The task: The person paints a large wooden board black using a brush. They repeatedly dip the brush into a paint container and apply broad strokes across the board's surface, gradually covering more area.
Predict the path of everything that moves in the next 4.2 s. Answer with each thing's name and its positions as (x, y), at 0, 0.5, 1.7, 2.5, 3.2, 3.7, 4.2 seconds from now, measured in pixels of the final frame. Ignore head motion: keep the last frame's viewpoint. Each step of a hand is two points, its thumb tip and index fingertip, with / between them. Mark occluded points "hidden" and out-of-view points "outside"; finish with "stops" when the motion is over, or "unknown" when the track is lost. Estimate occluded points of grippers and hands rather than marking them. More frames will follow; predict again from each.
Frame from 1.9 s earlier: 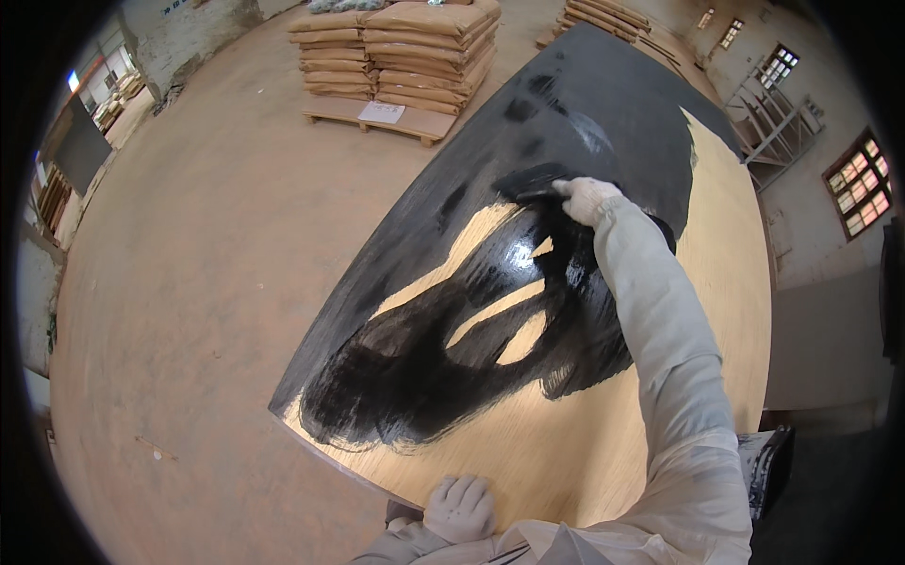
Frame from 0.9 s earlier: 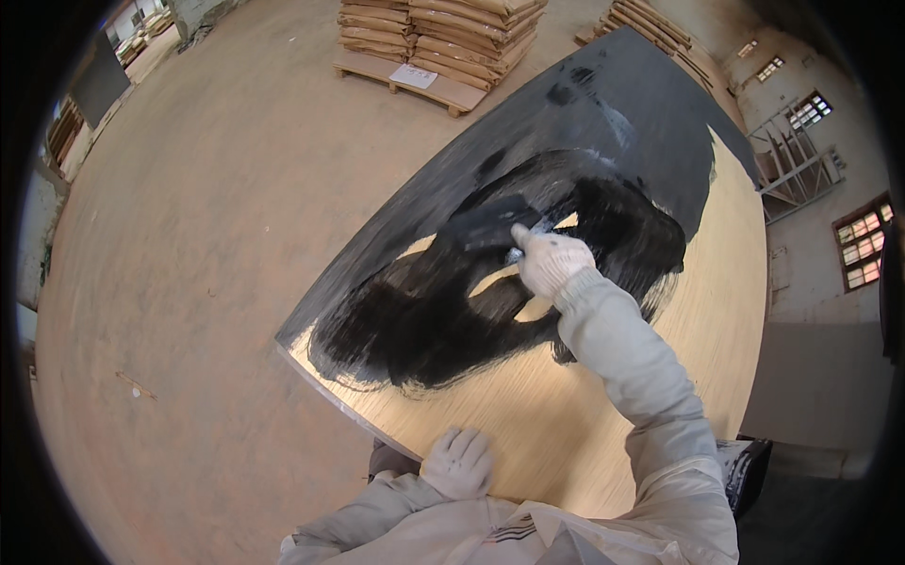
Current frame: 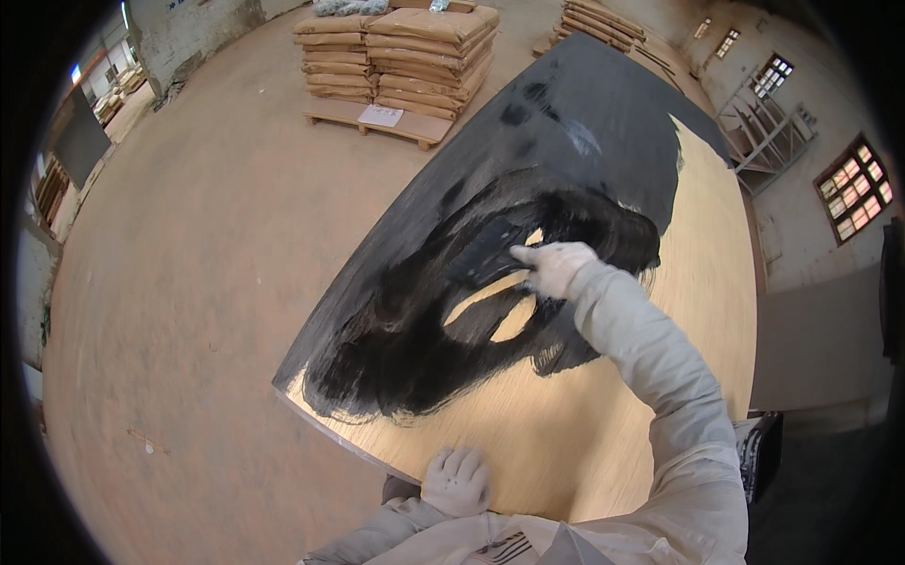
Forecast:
black paint spreader with handle: (489, 251) (535, 180) (627, 217) (534, 249) (545, 324) (548, 308) (616, 317)
right hand: (538, 266)/(525, 247) (576, 204)/(556, 183) (643, 247)/(639, 229) (557, 289)/(542, 272) (560, 363)/(556, 335) (586, 331)/(570, 312) (638, 346)/(639, 316)

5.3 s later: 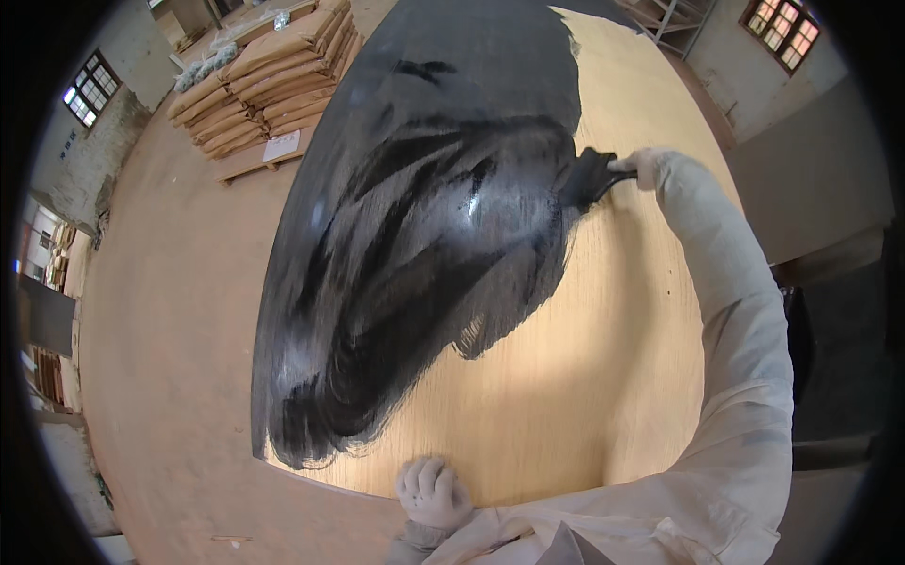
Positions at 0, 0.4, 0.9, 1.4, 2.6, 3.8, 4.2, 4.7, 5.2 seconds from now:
black paint spreader with handle: (588, 178) (575, 152) (591, 248) (559, 314) (354, 368) (303, 415) (285, 436) (302, 447) (315, 445)
left hand: (451, 479)/(452, 469) (449, 486)/(449, 479) (448, 482)/(449, 473) (448, 478)/(448, 468) (482, 487)/(463, 468) (470, 551)/(468, 548) (469, 553)/(471, 550) (464, 554)/(465, 551) (449, 554)/(449, 551)
right hand: (641, 186)/(612, 172) (604, 148)/(599, 142) (638, 236)/(618, 231) (600, 313)/(585, 304) (383, 345)/(373, 336) (301, 382)/(287, 391) (280, 413)/(271, 410) (288, 422)/(287, 424) (320, 426)/(311, 427)

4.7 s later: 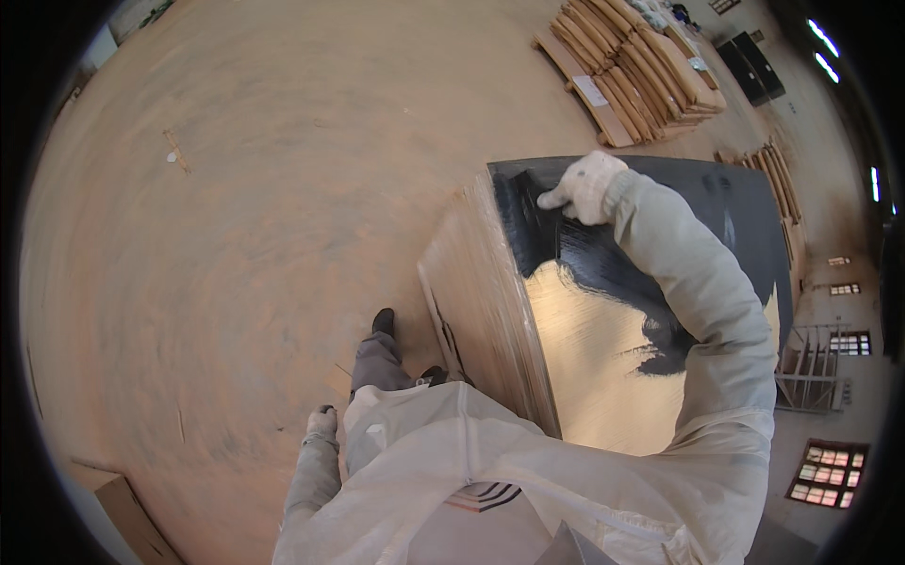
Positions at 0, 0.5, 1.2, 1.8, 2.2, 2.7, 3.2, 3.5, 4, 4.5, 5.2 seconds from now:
black paint spreader with handle: (526, 219) (542, 235) (555, 298) (572, 288) (567, 292) (556, 302) (567, 332) (573, 344) (562, 288) (565, 262) (552, 271)
left hand: (333, 407)/(331, 406) (327, 392)/(326, 390) (332, 396)/(331, 395) (327, 439)/(325, 437) (335, 438)/(334, 436) (351, 488)/(354, 488) (347, 478)/(348, 476) (354, 473)/(355, 472) (345, 455)/(345, 452) (336, 387)/(336, 381) (495, 332)/(522, 288)
right hand: (569, 208)/(550, 203) (584, 241)/(563, 229) (598, 299)/(579, 284) (612, 292)/(592, 273) (615, 296)/(587, 273) (600, 311)/(577, 282) (608, 337)/(590, 312) (610, 345)/(595, 325) (608, 291)/(578, 268) (610, 260)/(572, 241) (518, 297)/(521, 284)

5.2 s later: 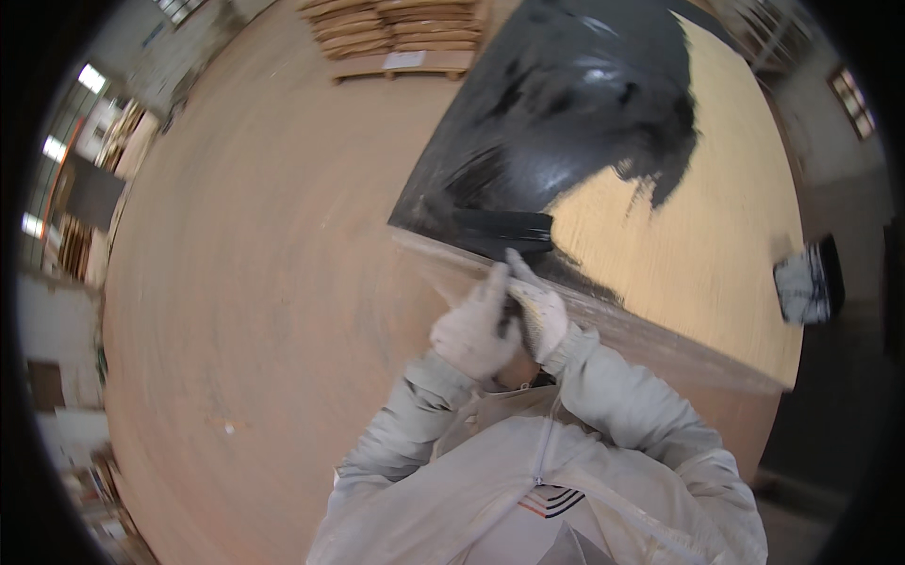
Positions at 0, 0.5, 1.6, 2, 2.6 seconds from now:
black paint spreader with handle: (505, 234) (511, 228) (542, 230) (544, 255) (582, 264)
left hand: (516, 321)/(499, 272) (480, 268)/(491, 243) (501, 252)/(510, 228) (506, 251)/(516, 238) (555, 291)/(549, 271)
right hand: (506, 279)/(502, 262) (545, 363)/(538, 338) (667, 408)/(664, 391) (667, 423)/(665, 407) (665, 409)/(661, 392)

